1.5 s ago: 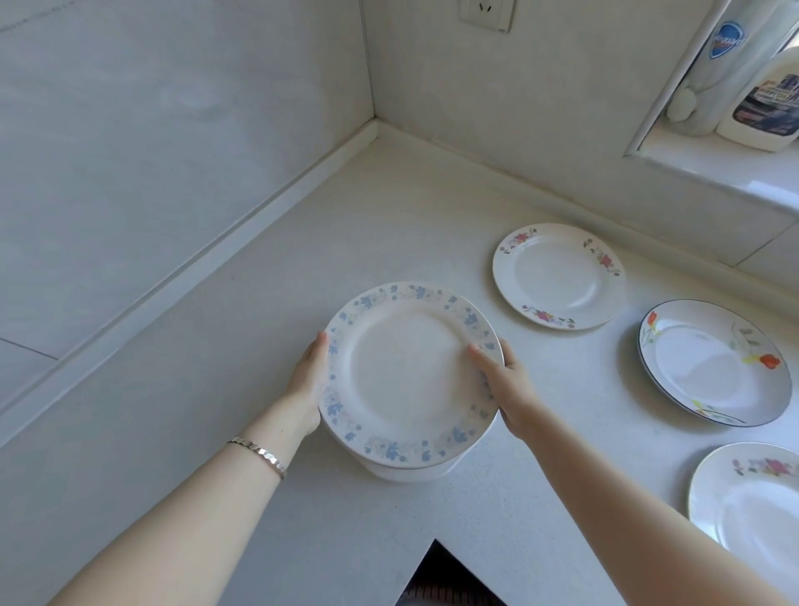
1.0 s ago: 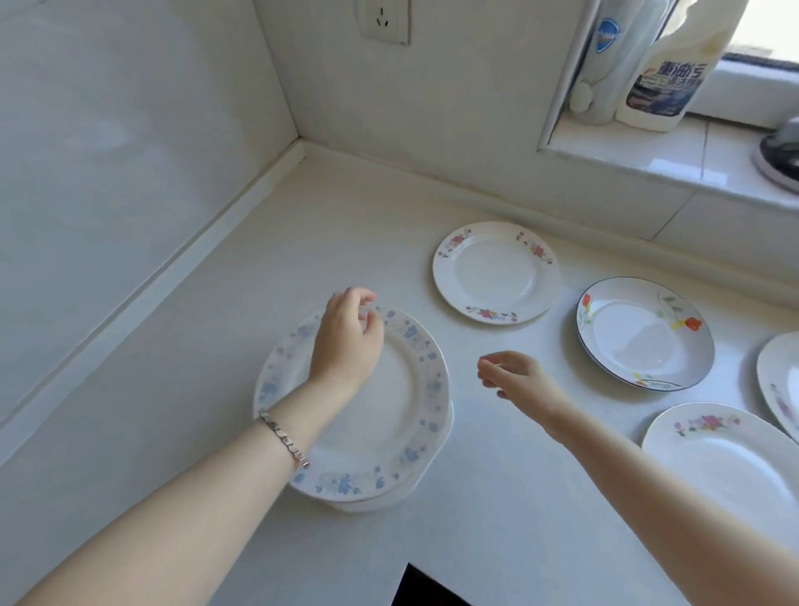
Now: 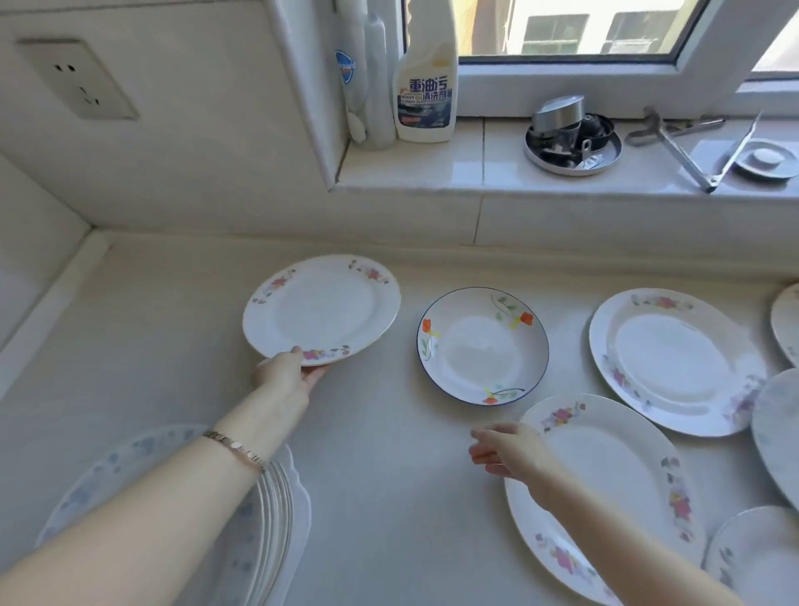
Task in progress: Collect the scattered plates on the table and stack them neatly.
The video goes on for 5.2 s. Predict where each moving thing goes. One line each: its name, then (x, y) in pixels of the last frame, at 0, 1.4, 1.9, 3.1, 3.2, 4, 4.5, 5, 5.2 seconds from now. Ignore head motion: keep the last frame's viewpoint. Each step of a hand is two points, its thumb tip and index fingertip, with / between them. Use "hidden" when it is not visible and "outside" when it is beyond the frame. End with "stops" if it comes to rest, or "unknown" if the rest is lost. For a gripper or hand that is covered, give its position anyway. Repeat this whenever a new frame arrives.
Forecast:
pink floral plate: (322, 310) (145, 545) (107, 586) (140, 572) (138, 572) hidden hidden hidden hidden
pink floral plate: (605, 494) (469, 431) (350, 420) (235, 512) (210, 530) (167, 556) (177, 545) (170, 539) (170, 539)
left hand: (306, 350)/(303, 342) outside outside (48, 603)/(12, 574) outside/(9, 575) outside/(39, 565) outside/(79, 584) outside (70, 511)/(84, 475)
right hand: (474, 432)/(468, 437) (463, 555)/(468, 534) (353, 532)/(359, 485) outside/(273, 586) outside/(249, 597) (220, 550)/(261, 571) (218, 448)/(205, 472) (218, 455)/(233, 470) (289, 474)/(289, 490)

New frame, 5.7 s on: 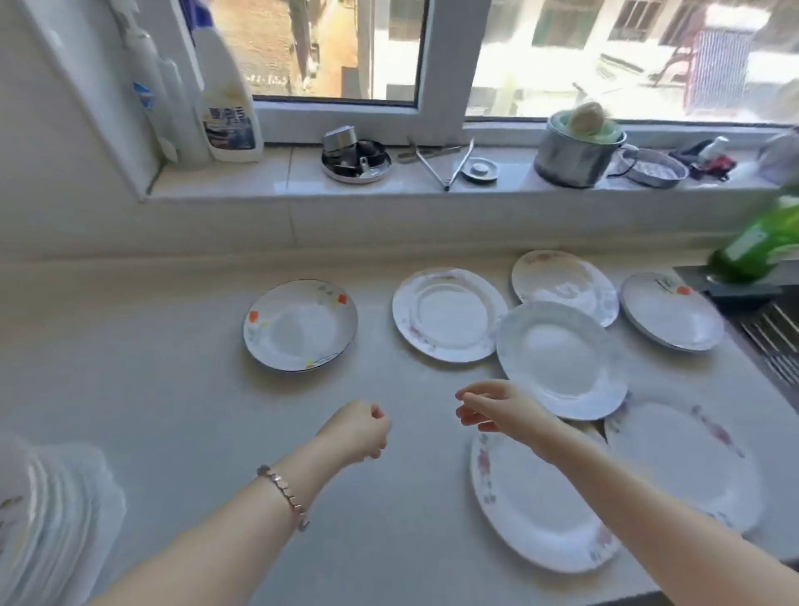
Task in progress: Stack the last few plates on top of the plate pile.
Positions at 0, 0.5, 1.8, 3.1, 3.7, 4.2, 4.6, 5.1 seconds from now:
blue floral plate: (562, 359) (584, 357) (468, 331) outside outside outside outside hidden
pink floral plate: (549, 497) (593, 472) (314, 445) outside outside outside outside outside
left hand: (380, 421)/(384, 430) (489, 439)/(502, 449) (166, 472)/(201, 470) outside outside outside outside outside
right hand: (463, 397)/(456, 403) (642, 376)/(640, 371) (513, 316)/(501, 320) (47, 440)/(73, 456) outside/(42, 423) outside (26, 497)/(47, 473) outside/(55, 446)

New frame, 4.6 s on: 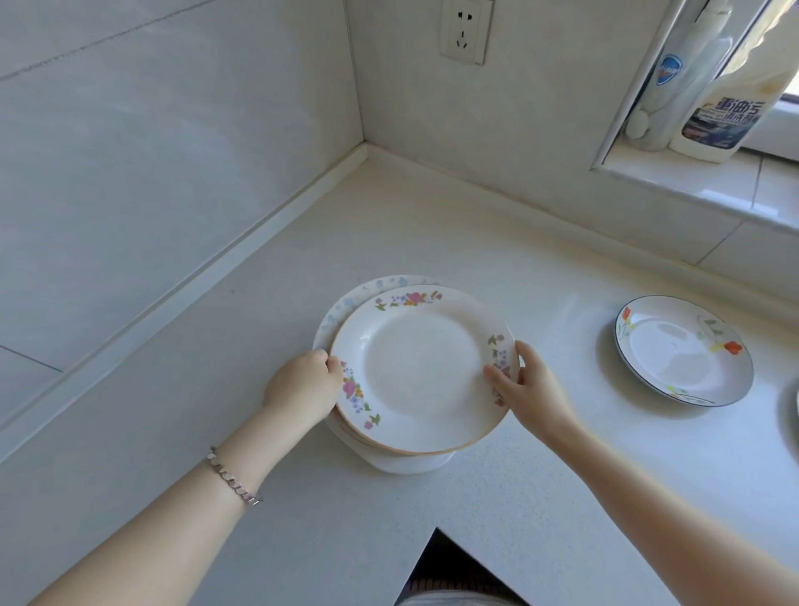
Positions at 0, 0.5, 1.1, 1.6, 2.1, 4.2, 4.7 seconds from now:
pink floral plate: (423, 369) (405, 357) (403, 356) (403, 356) (403, 356) (403, 356) hidden
pink floral plate: outside outside outside outside outside (560, 413) (403, 357)
pink floral plate: outside outside outside outside outside outside (588, 316)
left hand: (328, 348)/(324, 377) (313, 335)/(320, 339) (375, 320)/(366, 300) (783, 515)/(776, 525) outside (452, 394)/(425, 392) (306, 349)/(305, 353)
right hand: (484, 366)/(493, 357) (460, 346)/(485, 336) (513, 343)/(488, 360) outside outside outside (647, 392)/(647, 383)

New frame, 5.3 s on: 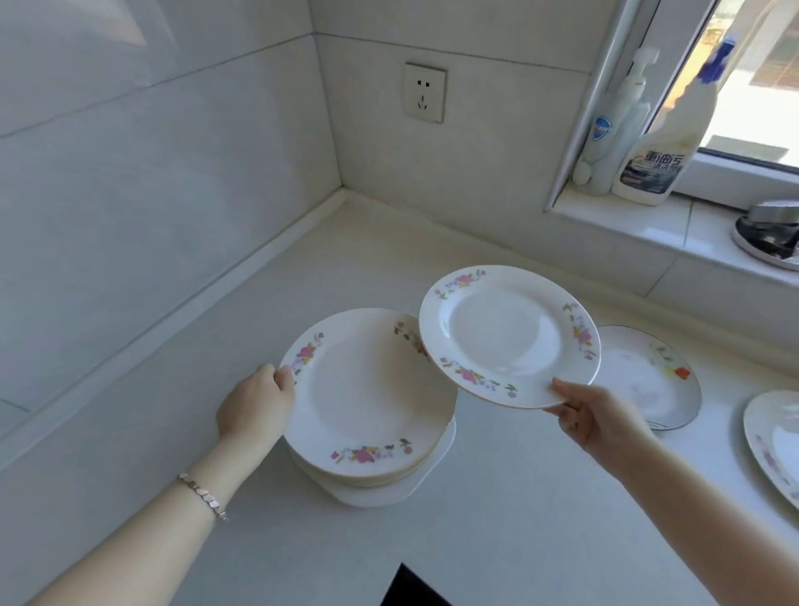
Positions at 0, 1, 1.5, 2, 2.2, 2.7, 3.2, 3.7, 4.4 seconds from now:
pink floral plate: (367, 392) (344, 387) (344, 387) hidden hidden hidden hidden hidden hidden
pink floral plate: (509, 335) (448, 373) (397, 382) (368, 378) (362, 381) (351, 370) stops
pink floral plate: (777, 444) (777, 444) (777, 444) (777, 444) (777, 444) (777, 444) outside (733, 389) (383, 394)
left hand: (277, 363)/(272, 388) (298, 381)/(275, 358) (273, 388)/(268, 366) (288, 386)/(274, 366) (285, 393)/(274, 375) (550, 392)/(566, 399) (657, 441)/(675, 449) (656, 374)/(656, 385) (293, 383)/(273, 415)
right hand: (546, 386)/(545, 375) (505, 418)/(503, 414) (453, 406)/(450, 415) (420, 375)/(447, 358) (420, 377)/(435, 362) (678, 480)/(667, 484) outside outside (458, 428)/(455, 403)

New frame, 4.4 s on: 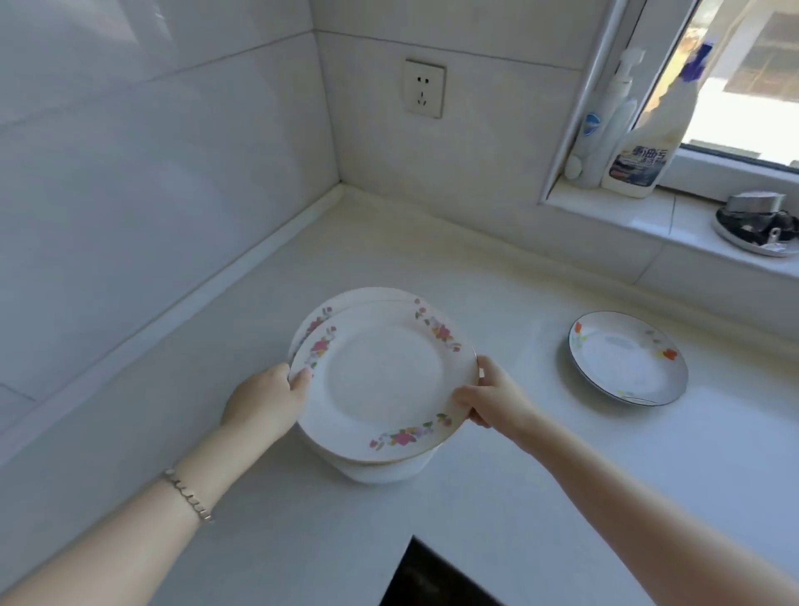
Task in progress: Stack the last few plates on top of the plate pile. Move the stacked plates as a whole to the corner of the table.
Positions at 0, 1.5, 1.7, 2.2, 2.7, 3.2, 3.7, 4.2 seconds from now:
pink floral plate: (385, 379) (348, 361) stops
dark-rimmed plate with orange flowers: (627, 357) (627, 357) (627, 357) (627, 357) (627, 357) (639, 355) (651, 326) (446, 316)
dark-rimmed plate with orange flowers: hidden outside outside outside outside outside outside (622, 362)
left hand: (303, 361)/(285, 391) (621, 402)/(634, 413) (766, 455)/(779, 467) outside outside (625, 391)/(618, 392) (606, 374)/(623, 375) (380, 361)/(393, 362)
right hand: (462, 398)/(457, 377) (701, 497)/(686, 488) outside outside outside outside outside (632, 418)/(619, 413)

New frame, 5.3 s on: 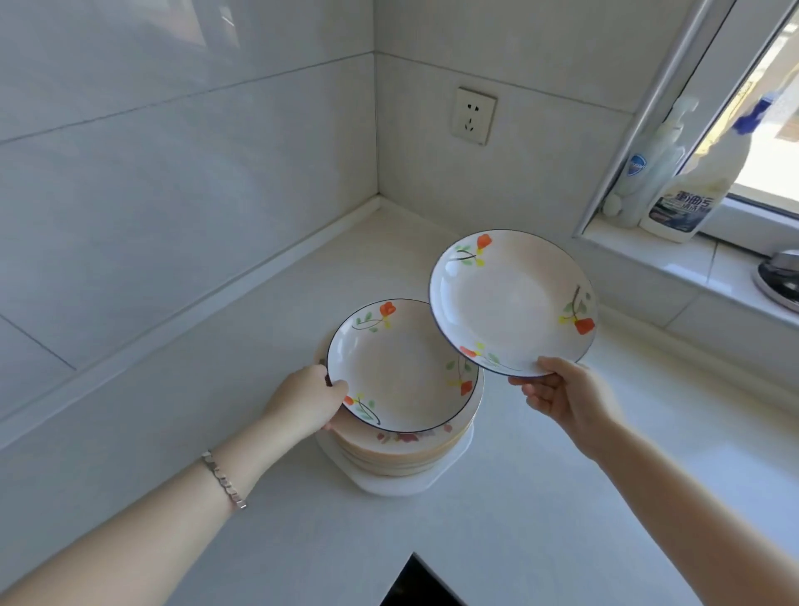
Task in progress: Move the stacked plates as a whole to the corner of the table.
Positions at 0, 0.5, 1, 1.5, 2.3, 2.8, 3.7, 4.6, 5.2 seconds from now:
stack of plates on a white dish: (399, 431) (399, 431) (399, 431) (399, 431) (402, 425) (397, 381) (390, 251) stops
dark-rimmed plate with orange flowers: (403, 365) (396, 398) (396, 398) hidden hidden hidden hidden hidden hidden
dark-rimmed plate with orange flowers: (513, 302) (413, 357) (410, 363) (401, 363) (401, 363) (399, 320) (387, 193) (388, 186) (383, 185)
left hand: (337, 385)/(334, 394) (329, 381)/(347, 368) (324, 372)/(334, 344) (324, 354)/(315, 337) (313, 397)/(357, 410) (327, 358)/(368, 372) (342, 217)/(370, 227) (364, 275)/(365, 275) (363, 277)/(363, 272)
right hand: (533, 363)/(519, 364) (462, 389)/(451, 396) (464, 398)/(481, 419) (454, 342)/(452, 325) (480, 400)/(446, 405) (469, 344)/(444, 350) (435, 212)/(423, 235) (414, 273)/(421, 268) (416, 272)/(420, 264)

